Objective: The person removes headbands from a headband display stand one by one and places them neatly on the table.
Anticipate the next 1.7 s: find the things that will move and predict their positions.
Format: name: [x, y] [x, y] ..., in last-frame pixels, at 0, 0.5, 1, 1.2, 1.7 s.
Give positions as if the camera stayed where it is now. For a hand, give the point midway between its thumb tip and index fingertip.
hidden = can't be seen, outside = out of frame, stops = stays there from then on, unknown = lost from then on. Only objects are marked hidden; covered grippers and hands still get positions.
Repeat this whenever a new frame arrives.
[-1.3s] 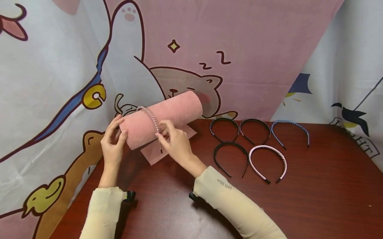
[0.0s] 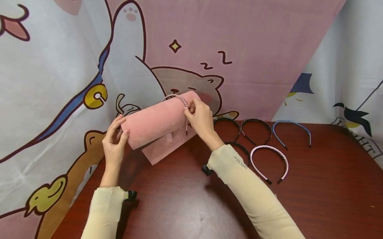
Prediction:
pink beaded headband: [181, 104] [196, 94] [216, 112] [228, 118] [279, 140]
right hand: [191, 108] [208, 98] [235, 105] [251, 110] [309, 132]

